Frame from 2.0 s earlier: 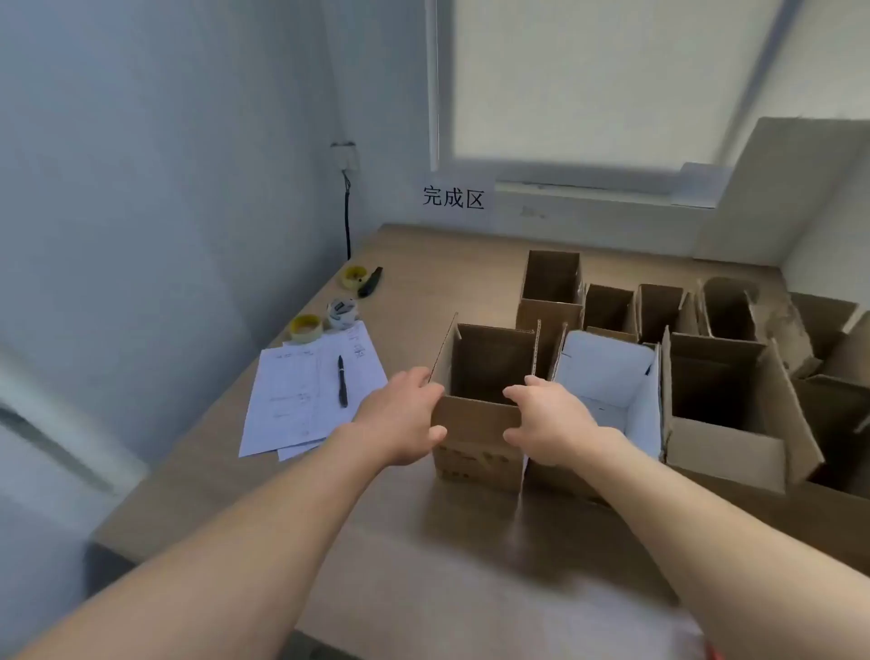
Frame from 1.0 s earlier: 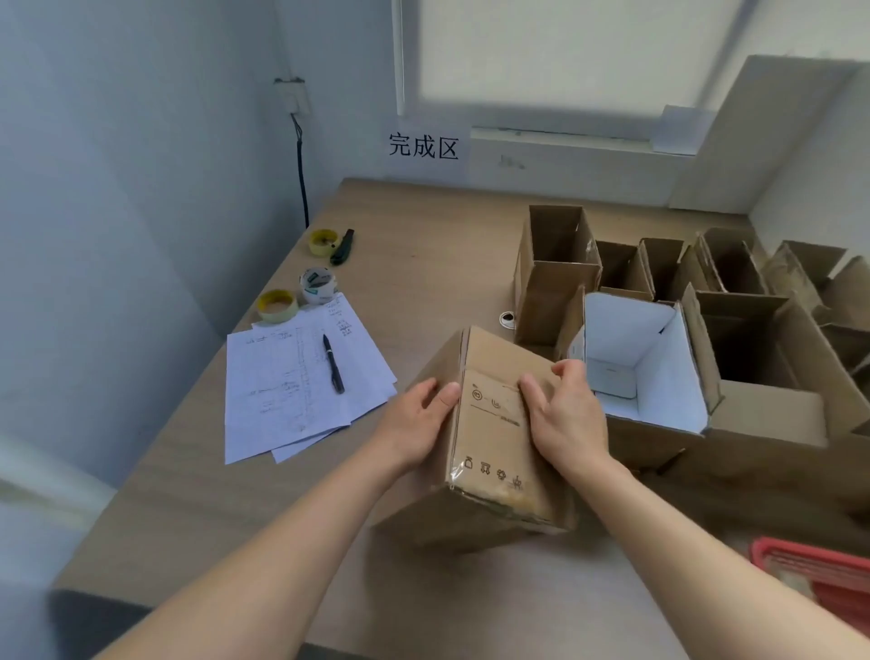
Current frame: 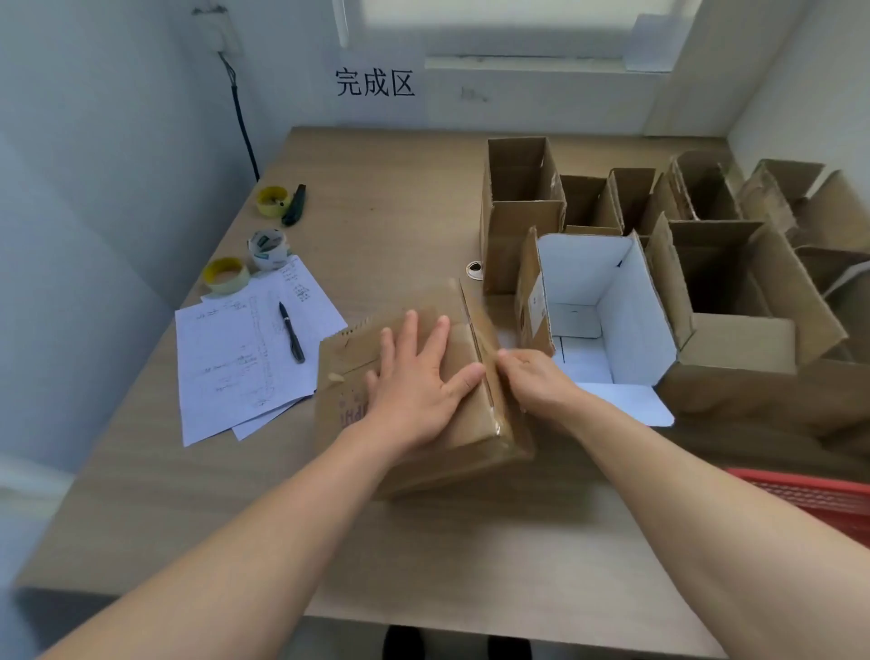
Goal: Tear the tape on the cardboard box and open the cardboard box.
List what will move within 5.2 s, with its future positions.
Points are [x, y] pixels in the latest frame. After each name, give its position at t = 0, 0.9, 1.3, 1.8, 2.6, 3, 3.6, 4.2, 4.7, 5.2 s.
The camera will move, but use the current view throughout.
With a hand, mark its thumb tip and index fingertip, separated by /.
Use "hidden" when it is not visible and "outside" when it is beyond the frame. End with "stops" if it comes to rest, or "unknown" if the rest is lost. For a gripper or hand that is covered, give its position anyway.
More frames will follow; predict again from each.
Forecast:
brown cardboard box with purple print: [419, 392] [433, 413] [438, 400] [422, 417] [430, 423] [430, 422] [434, 422] [424, 424] stops
strip of clear packing tape: hidden hidden hidden [451, 430] [459, 432] [464, 427] [451, 440] [441, 440] [434, 447] [427, 445]
left hand: [478, 362]/[445, 315] [448, 406]/[432, 363] [367, 409]/[377, 389] [432, 382]/[449, 354] [442, 387]/[458, 357] [438, 382]/[452, 355] [442, 384]/[456, 355] [437, 389]/[459, 360] [420, 395]/[444, 363] [414, 398]/[437, 363]
right hand: [501, 349]/[489, 377] [526, 459]/[528, 432] [514, 426]/[513, 397] [505, 364]/[483, 402] [492, 374]/[516, 419] [525, 395]/[539, 441] [472, 469]/[493, 420] [465, 430]/[470, 427] [459, 437]/[463, 451] [443, 454]/[436, 456]

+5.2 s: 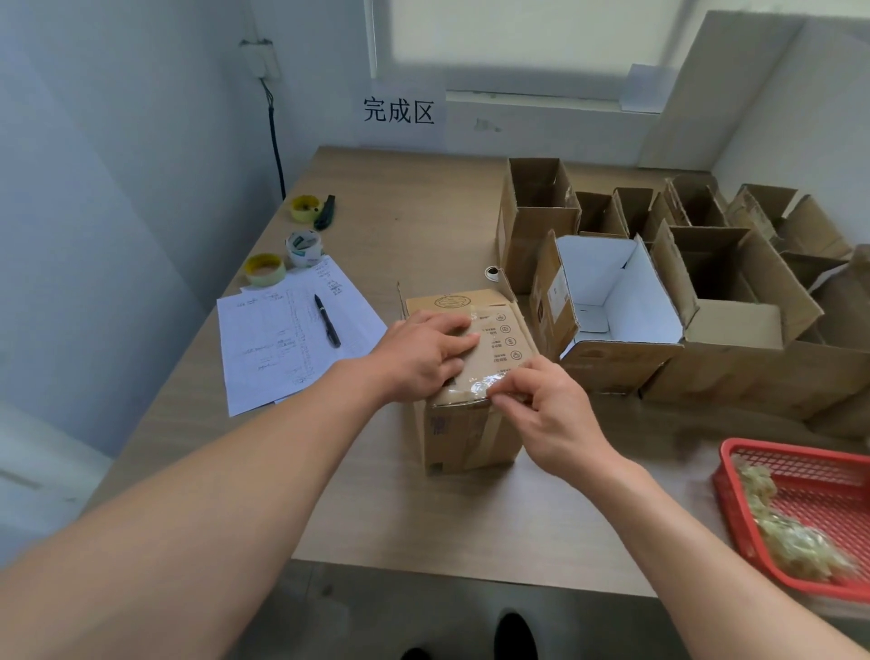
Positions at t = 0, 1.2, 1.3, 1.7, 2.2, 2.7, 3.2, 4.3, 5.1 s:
strip of clear packing tape: [483, 386] [503, 361] [470, 364] [472, 359] [456, 369] [490, 370] [495, 374] stops
left hand: [464, 355]/[481, 329] [455, 350]/[464, 322] [455, 350]/[464, 322] [455, 350]/[463, 323] [450, 352]/[459, 323] [453, 354]/[462, 324] [462, 340]/[471, 320] [490, 383]/[466, 323] [492, 383]/[467, 323]
right hand: [494, 397]/[489, 398] [447, 401]/[432, 371] [456, 403]/[449, 395] [444, 396]/[453, 397] [464, 402]/[470, 409] [495, 360]/[505, 365] [495, 359]/[495, 360] [522, 365]/[510, 354] [521, 364]/[512, 357]

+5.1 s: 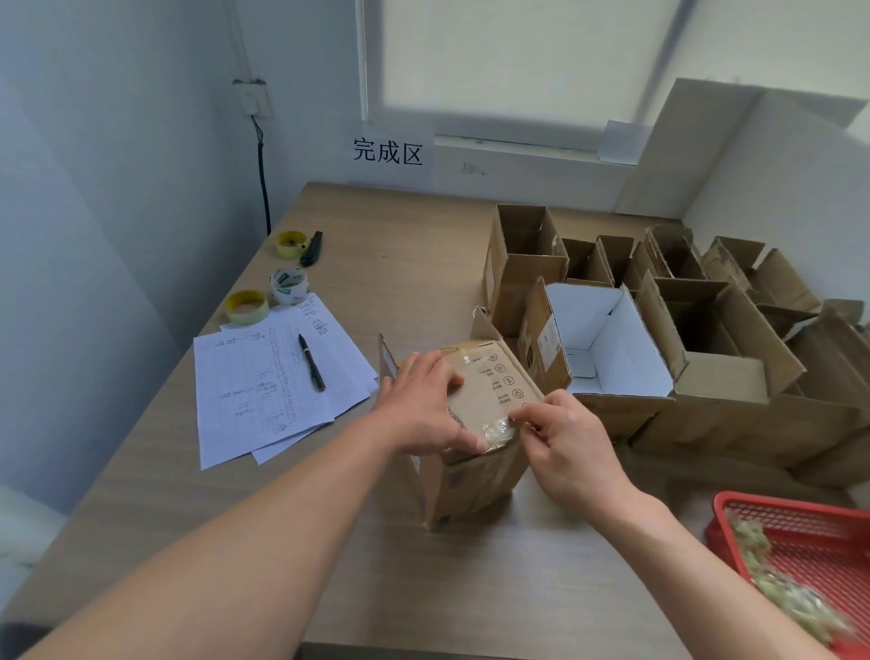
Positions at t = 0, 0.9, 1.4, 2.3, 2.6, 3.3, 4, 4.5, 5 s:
strip of clear packing tape: [499, 431] [497, 437] [498, 442] [494, 432] [493, 436] [495, 439] [497, 430] [517, 438] [518, 451]
left hand: [489, 441]/[461, 375] [484, 443]/[458, 377] [483, 444]/[458, 378] [478, 449]/[456, 375] stops
right hand: [519, 422]/[509, 414] [499, 432]/[480, 430] [513, 439]/[486, 437] [481, 435]/[479, 424] [482, 416]/[493, 425] [491, 417]/[498, 427] [493, 436]/[480, 415] [506, 454]/[512, 462] [533, 443]/[548, 446]

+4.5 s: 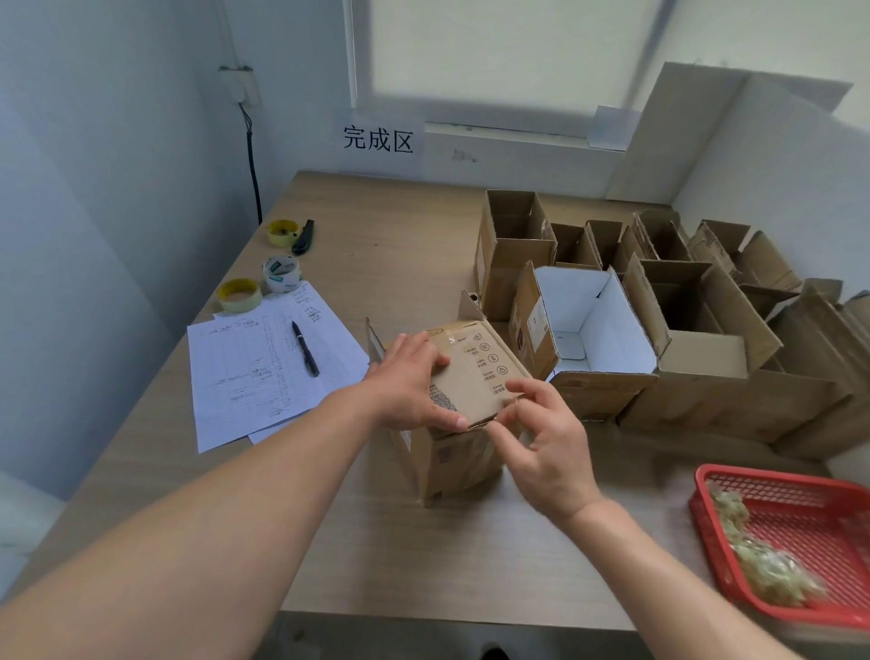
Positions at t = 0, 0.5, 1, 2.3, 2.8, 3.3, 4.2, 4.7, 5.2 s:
strip of clear packing tape: [503, 411] [504, 424] [511, 434] [508, 442] [517, 436] [511, 432] [514, 425] [514, 419] [517, 412]
right hand: [492, 427]/[498, 434] [519, 416]/[533, 419] [496, 434]/[504, 431] [499, 427]/[506, 432] [512, 406]/[510, 419] [520, 413]/[523, 435] [539, 395]/[525, 413] [524, 396]/[528, 411] [522, 353]/[524, 377]

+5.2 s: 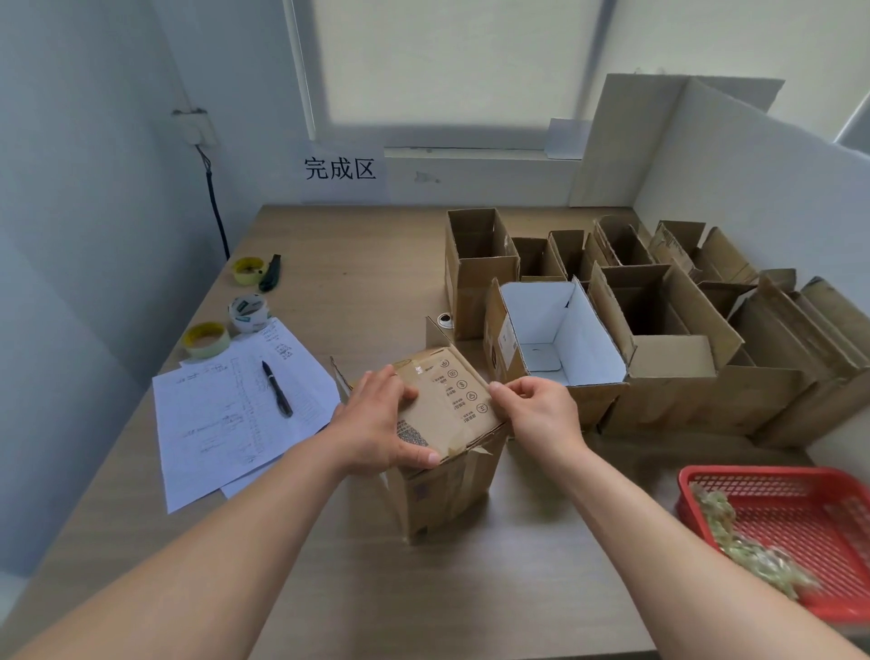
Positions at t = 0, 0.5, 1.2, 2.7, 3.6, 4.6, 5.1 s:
strip of clear packing tape: [489, 438] [496, 437] [478, 446] [482, 465] [483, 464] [503, 454] [498, 480]
left hand: [441, 457]/[415, 384] [442, 454]/[417, 384] [441, 455]/[413, 384] [442, 457]/[417, 385] [440, 458]/[416, 384] [447, 464]/[421, 389] [433, 473]/[416, 398]
right hand: [489, 378]/[493, 401] [540, 410]/[523, 416] [483, 434]/[490, 446] [497, 446]/[494, 466] [507, 424]/[486, 444] [512, 447]/[505, 437] [520, 439]/[516, 452]

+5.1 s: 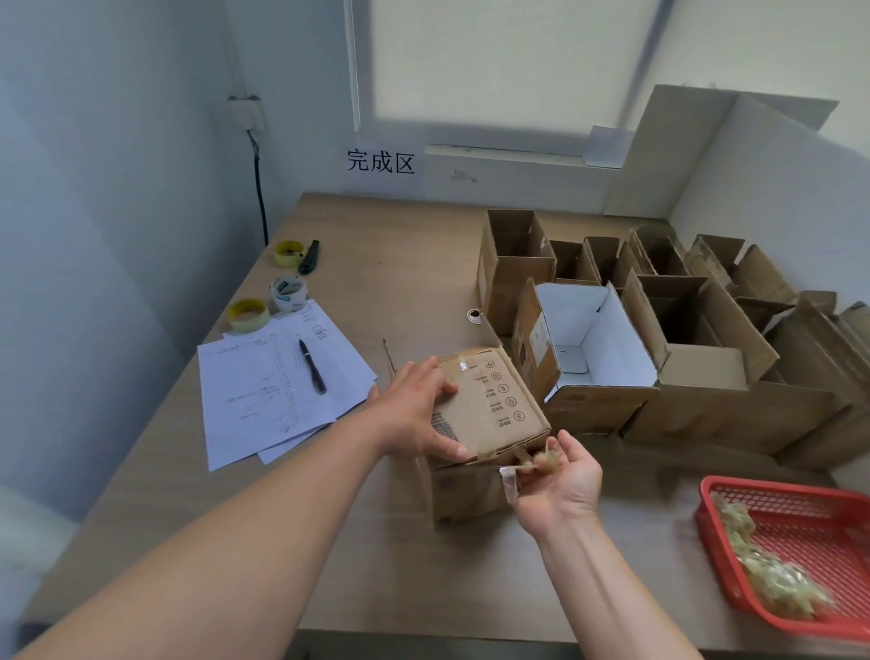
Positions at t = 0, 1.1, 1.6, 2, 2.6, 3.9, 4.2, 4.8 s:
brown cardboard box with purple print: [473, 429] [472, 425] [481, 426] [481, 425] [469, 420] [463, 453] [458, 463] [456, 462]
strip of clear packing tape: [527, 467] [546, 435] [542, 448] [502, 455] [506, 387] [383, 422] [384, 462] [394, 435]
left hand: [467, 453]/[453, 383] [481, 449]/[459, 377] [484, 445]/[457, 378] [482, 447]/[459, 379] [492, 412]/[438, 348] [380, 454]/[375, 412] [389, 494]/[368, 428] [405, 465]/[390, 399]
right hand: [551, 430]/[547, 441] [548, 404]/[551, 403] [505, 448]/[513, 415] [505, 470]/[507, 469] [510, 396]/[511, 383] [384, 418]/[369, 404] [403, 466]/[403, 470] [428, 437]/[420, 434]

